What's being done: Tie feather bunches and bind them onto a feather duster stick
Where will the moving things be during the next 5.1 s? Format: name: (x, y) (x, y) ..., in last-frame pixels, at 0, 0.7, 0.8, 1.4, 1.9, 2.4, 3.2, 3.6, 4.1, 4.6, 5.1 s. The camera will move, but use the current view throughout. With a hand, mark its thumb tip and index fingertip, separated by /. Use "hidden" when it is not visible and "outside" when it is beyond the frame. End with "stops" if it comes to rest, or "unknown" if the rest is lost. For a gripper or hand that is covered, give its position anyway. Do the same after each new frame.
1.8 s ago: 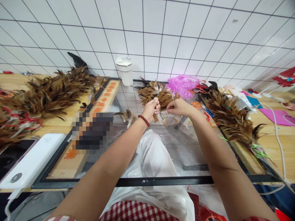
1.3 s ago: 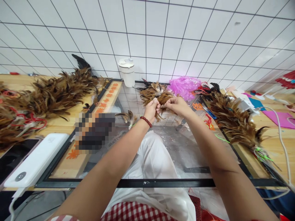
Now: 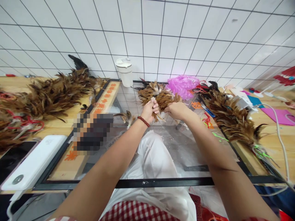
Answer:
small brown feather bunch: (156, 110) (158, 111) (158, 111) (160, 114) (159, 114) (158, 112) (160, 113) (161, 114) (158, 112) stops
left hand: (156, 97)/(155, 103) (159, 98)/(158, 104) (159, 98)/(159, 104) (165, 100)/(164, 107) (163, 100)/(162, 107) (159, 98)/(159, 105) (164, 101)/(165, 107) (166, 102)/(165, 108) (161, 99)/(161, 105) (159, 97)/(159, 104) (160, 97)/(160, 103)
right hand: (170, 112)/(166, 114) (162, 107)/(159, 107) (163, 103)/(161, 102) (167, 101)/(165, 103) (171, 112)/(169, 115) (162, 108)/(162, 108) (165, 101)/(164, 103) (164, 102)/(163, 103) (173, 112)/(170, 114) (171, 110)/(171, 112) (161, 105)/(164, 107)

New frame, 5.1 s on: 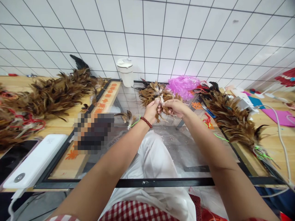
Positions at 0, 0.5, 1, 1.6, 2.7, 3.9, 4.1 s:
right hand: (161, 105)/(165, 108) (158, 107)/(162, 110) (163, 105)/(164, 101) (174, 92)/(177, 95) (165, 103)/(165, 102) (166, 104)/(159, 102) (165, 103)/(160, 99)

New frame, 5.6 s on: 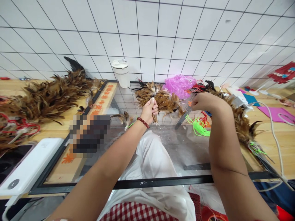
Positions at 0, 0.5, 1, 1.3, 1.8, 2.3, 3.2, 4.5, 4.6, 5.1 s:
small brown feather bunch: (154, 110) (157, 111) (161, 115) (165, 122) (165, 120) (159, 113) (160, 110) (165, 111) (165, 110) (157, 106)
neon green string: (189, 118) (186, 112) (171, 104) (171, 112) (172, 112) (167, 99) (168, 103) hidden hidden (153, 95)
left hand: (155, 97)/(155, 104) (159, 97)/(159, 104) (168, 102)/(165, 109) (179, 117)/(173, 121) (176, 118)/(172, 118) (164, 105)/(161, 107) (164, 98)/(161, 104) (168, 109)/(166, 112) (169, 107)/(167, 112) (159, 96)/(160, 98)
right hand: (196, 108)/(195, 109) (186, 107)/(187, 108) (171, 94)/(175, 94) (165, 107)/(168, 107) (168, 109)/(168, 108) (174, 88)/(178, 91) (165, 92)/(167, 96) (167, 103)/(167, 106) (166, 100)/(167, 103) (160, 101)/(161, 100)

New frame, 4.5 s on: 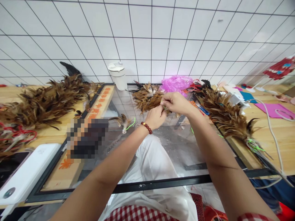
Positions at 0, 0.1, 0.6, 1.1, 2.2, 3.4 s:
small brown feather bunch: (162, 112) (163, 112) (155, 107) (160, 115) (157, 112) (160, 108)
neon green string: hidden hidden (150, 97) (163, 106) (158, 102) (160, 106)
left hand: (165, 110)/(164, 113) (166, 108)/(164, 113) (156, 97)/(157, 100) (163, 107)/(160, 110) (163, 104)/(162, 105) (158, 103)/(158, 104)
right hand: (164, 104)/(165, 107) (163, 101)/(164, 104) (158, 102)/(158, 101) (163, 102)/(165, 104) (164, 104)/(163, 103) (160, 104)/(162, 104)

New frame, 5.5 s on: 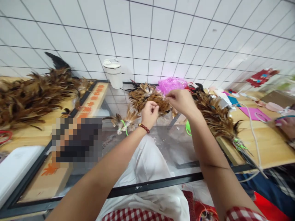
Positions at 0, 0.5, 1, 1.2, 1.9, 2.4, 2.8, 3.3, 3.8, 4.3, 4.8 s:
right hand: (166, 100)/(165, 100) (166, 111)/(166, 111) (162, 119)/(159, 118) (159, 115)/(158, 117) (157, 103)/(157, 104) (157, 103)/(158, 106) (158, 116)/(157, 114) (156, 105)/(159, 108) (155, 105)/(157, 107) (157, 102)/(159, 104) (154, 113)/(153, 100)

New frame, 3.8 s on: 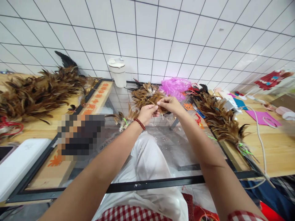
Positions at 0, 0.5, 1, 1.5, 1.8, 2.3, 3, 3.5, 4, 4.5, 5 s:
small brown feather bunch: (157, 104) (158, 105) (155, 101) (154, 102) (155, 101) (156, 102) (156, 103) (157, 102) (160, 108) (159, 101) (163, 102)
right hand: (157, 104)/(159, 106) (159, 101)/(161, 104) (156, 113)/(155, 99) (173, 105)/(174, 105) (176, 112)/(178, 113) (170, 113)/(169, 116) (175, 106)/(172, 106) (172, 114)/(170, 115) (170, 108)/(169, 109) (163, 114)/(163, 111) (160, 104)/(164, 107)

